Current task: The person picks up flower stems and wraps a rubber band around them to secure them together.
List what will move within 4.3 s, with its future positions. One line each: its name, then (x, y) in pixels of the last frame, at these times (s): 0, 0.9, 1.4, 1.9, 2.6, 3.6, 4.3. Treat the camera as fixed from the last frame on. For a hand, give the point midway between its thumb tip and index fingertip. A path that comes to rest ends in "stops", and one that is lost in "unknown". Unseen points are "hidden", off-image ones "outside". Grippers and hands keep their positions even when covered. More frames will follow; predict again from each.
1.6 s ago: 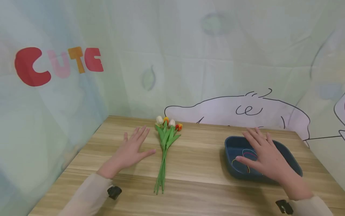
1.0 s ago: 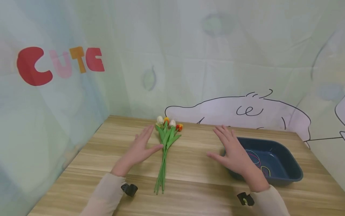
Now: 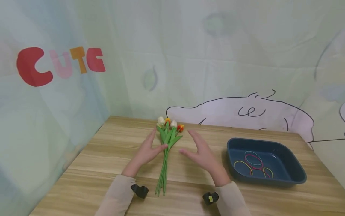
left hand: (155, 135) (159, 139) (160, 143) (163, 149) (161, 149) (165, 156) (166, 153)
right hand: (178, 139) (165, 146) (162, 154) (161, 158) (161, 157) (161, 158) (161, 155)

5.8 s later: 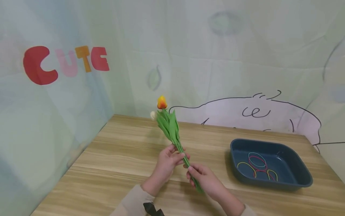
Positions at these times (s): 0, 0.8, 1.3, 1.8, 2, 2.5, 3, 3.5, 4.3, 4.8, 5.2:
bunch of artificial tulips: (175, 138) (172, 141) (169, 146) (170, 148) (168, 147) (165, 145) (164, 144) (163, 144) (164, 145) stops
left hand: (178, 150) (178, 147) (178, 155) (180, 158) (179, 156) (176, 152) (174, 151) (174, 152) (174, 153) stops
right hand: (179, 167) (183, 168) (183, 175) (185, 178) (187, 177) (210, 162) (242, 149) (251, 152) (257, 154) (257, 157) unknown

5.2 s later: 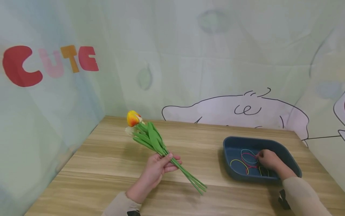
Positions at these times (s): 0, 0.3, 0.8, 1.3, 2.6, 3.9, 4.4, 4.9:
bunch of artificial tulips: (158, 147) (158, 147) (157, 146) (156, 145) (147, 141) (147, 143) (152, 145) (158, 150)
light teal rubber band: (249, 155) (250, 154) (252, 150) (259, 147) (227, 169) (203, 182) (190, 182) (183, 181)
left hand: (169, 155) (169, 154) (167, 154) (167, 152) (158, 146) (160, 147) (164, 150) (171, 156)

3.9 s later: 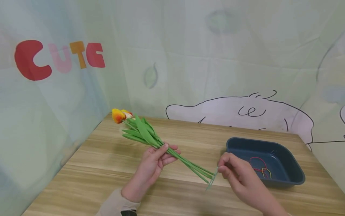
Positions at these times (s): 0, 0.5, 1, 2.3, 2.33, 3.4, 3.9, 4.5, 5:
bunch of artificial tulips: (152, 140) (157, 142) (162, 147) (179, 160) (179, 159) (171, 150) (154, 141) (142, 138) (155, 139)
light teal rubber band: (212, 179) (200, 178) (192, 177) (194, 182) (194, 182) (195, 174) (182, 160) (175, 155) (185, 165)
left hand: (164, 145) (168, 148) (175, 154) (188, 169) (188, 169) (177, 160) (161, 144) (156, 139) (170, 150)
right hand: (210, 168) (199, 170) (189, 171) (182, 163) (182, 163) (197, 149) (181, 162) (161, 182) (181, 175)

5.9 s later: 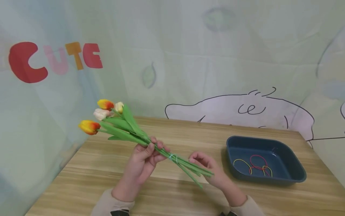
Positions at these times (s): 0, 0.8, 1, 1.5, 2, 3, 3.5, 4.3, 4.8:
bunch of artificial tulips: (139, 137) (137, 136) (150, 138) (143, 137) (126, 134) (135, 133) (129, 134) (138, 134) (152, 136)
light teal rubber band: (175, 158) (176, 157) (182, 169) (176, 166) (166, 146) (166, 157) (164, 152) (168, 162) (173, 170)
left hand: (151, 143) (157, 144) (163, 151) (152, 146) (139, 134) (142, 137) (137, 135) (145, 140) (157, 144)
right hand: (183, 162) (186, 172) (200, 166) (193, 161) (174, 172) (191, 169) (189, 169) (181, 174) (179, 179)

